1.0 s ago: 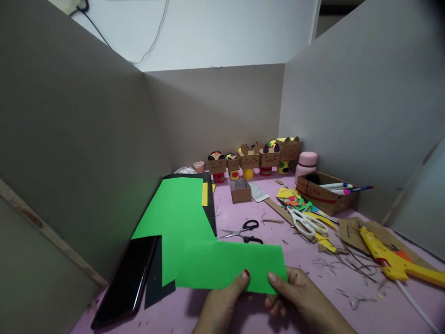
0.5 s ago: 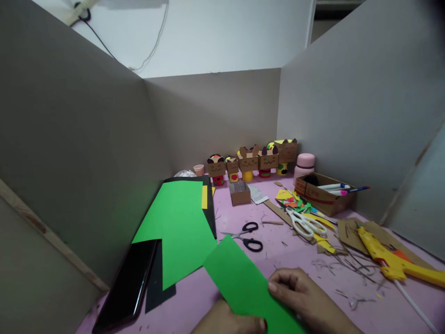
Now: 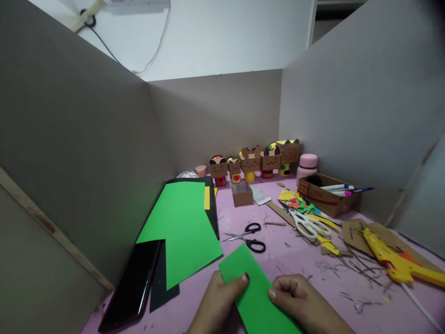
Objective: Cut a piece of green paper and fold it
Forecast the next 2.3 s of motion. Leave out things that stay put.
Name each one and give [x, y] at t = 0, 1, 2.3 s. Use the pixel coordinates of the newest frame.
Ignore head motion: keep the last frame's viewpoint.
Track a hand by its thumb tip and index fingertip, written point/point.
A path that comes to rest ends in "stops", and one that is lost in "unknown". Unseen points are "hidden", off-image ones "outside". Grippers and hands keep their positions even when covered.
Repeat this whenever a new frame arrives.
green paper strip: [259, 297] [243, 314] [253, 312]
left hand: [250, 277]/[255, 275] [246, 275]/[232, 291] [216, 248]/[212, 265]
right hand: [266, 291]/[279, 307] [256, 316]/[270, 324] [287, 311]/[302, 326]

